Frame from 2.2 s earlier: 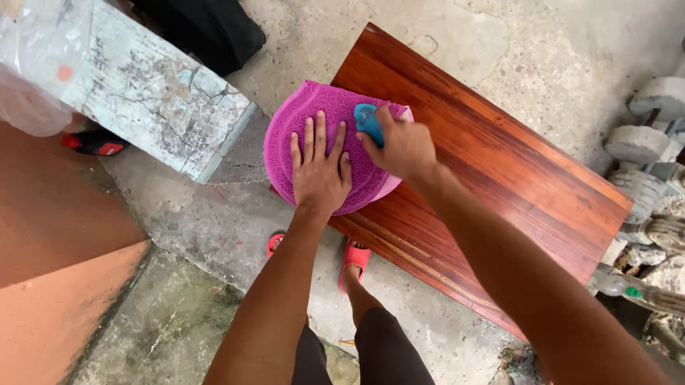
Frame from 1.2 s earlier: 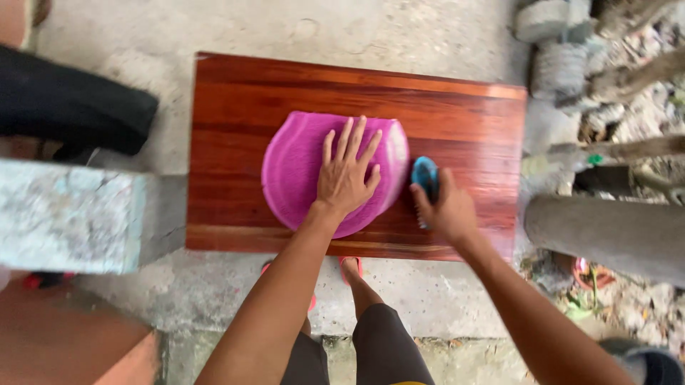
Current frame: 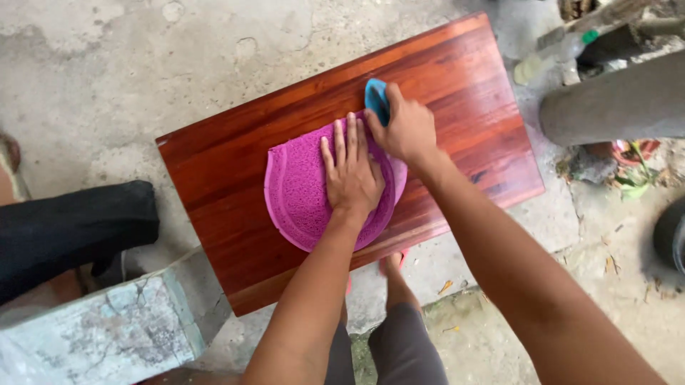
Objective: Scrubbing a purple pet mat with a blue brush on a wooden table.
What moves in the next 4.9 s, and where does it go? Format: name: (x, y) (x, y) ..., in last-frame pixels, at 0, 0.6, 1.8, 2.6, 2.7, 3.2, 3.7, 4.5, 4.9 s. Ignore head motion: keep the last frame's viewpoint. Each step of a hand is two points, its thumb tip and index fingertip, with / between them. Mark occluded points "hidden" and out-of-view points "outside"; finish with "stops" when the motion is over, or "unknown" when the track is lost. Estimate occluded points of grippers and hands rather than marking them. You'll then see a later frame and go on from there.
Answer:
purple pet mat: (334, 182) (334, 179) (389, 177) (389, 174) (390, 173) (390, 172) (392, 174) (398, 163) (395, 164)
blue scrub brush: (378, 104) (386, 114) (441, 155) (439, 154) (439, 133) (446, 187) (442, 122) (466, 179) (451, 135)
left hand: (372, 159)/(357, 119) (374, 158)/(362, 117) (419, 170)/(411, 130) (419, 163)/(407, 123) (420, 161)/(408, 121) (418, 159)/(404, 119) (416, 156)/(398, 118) (425, 159)/(423, 125) (432, 168)/(429, 126)
right hand: (367, 112)/(388, 98) (374, 119)/(394, 108) (427, 159)/(450, 154) (428, 156)/(449, 151) (427, 135)/(447, 128) (434, 189)/(451, 180) (430, 124)/(450, 117) (453, 185)/(475, 177) (438, 141)/(461, 129)

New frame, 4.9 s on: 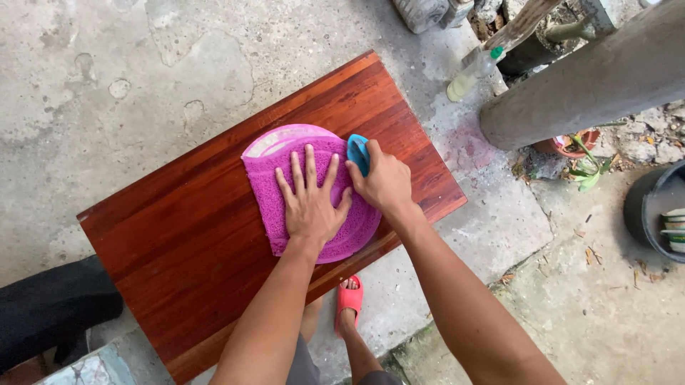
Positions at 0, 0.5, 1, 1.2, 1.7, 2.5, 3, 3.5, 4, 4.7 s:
purple pet mat: (312, 192) (308, 187) (305, 185) (306, 184) (307, 185) (269, 232) (257, 225) (254, 224) (255, 222) (278, 224)
blue scrub brush: (360, 156) (361, 170) (365, 196) (357, 157) (364, 204) (323, 207) (316, 182) (315, 182) (323, 198) (352, 209)
left hand: (349, 190)/(337, 152) (347, 181)/(331, 144) (345, 178)/(325, 144) (343, 179)/(325, 143) (342, 177)/(321, 143) (307, 246)/(289, 207) (307, 232)/(295, 194) (304, 229)/(293, 190) (303, 226)/(290, 188) (320, 204)/(289, 181)
right hand: (348, 164)/(368, 149) (351, 175)/(370, 162) (354, 204)/(370, 190) (347, 162)/(366, 151) (353, 212)/(372, 200) (319, 222)/(327, 199) (307, 192)/(327, 177) (304, 188)/(325, 174) (315, 211)/(331, 196) (341, 216)/(361, 208)

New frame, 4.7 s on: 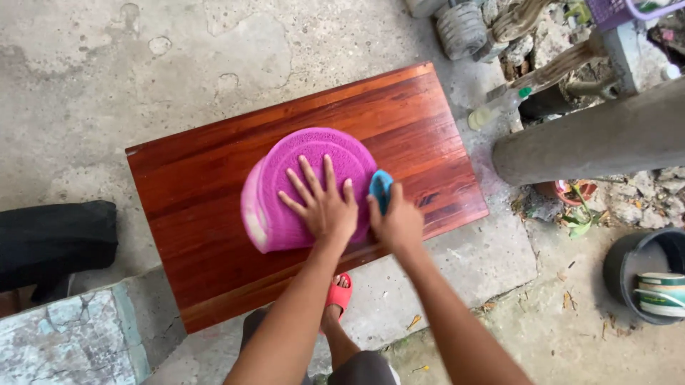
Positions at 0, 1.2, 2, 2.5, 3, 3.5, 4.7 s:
purple pet mat: (309, 192) (313, 183) (313, 180) (314, 180) (313, 184) (321, 202) (325, 199)
blue scrub brush: (381, 192) (361, 155) (363, 133) (366, 125) (367, 151) (363, 152) (375, 174)
left hand: (353, 181)/(329, 154) (352, 181)/(344, 144) (350, 175)/(341, 141) (351, 174)/(343, 141) (350, 173)/(340, 141) (351, 193)/(334, 155) (358, 186)/(350, 153)
right hand: (370, 197)/(390, 193) (350, 158)/(370, 149) (352, 139)/(372, 130) (355, 127)/(376, 123) (355, 152)/(376, 149) (353, 157)/(371, 145) (364, 177)/(385, 169)

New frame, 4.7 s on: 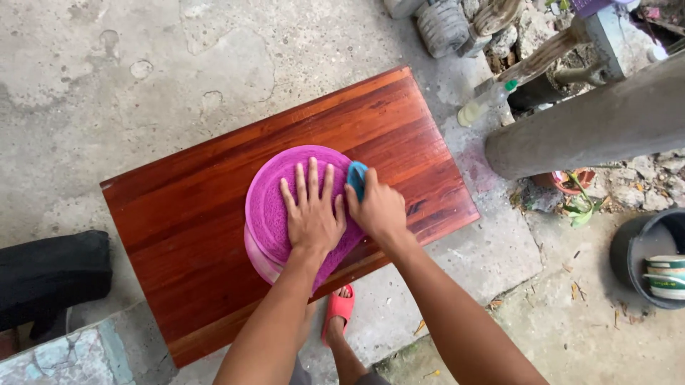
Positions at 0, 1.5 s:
left hand: (340, 197)/(329, 164) (334, 189)/(316, 157)

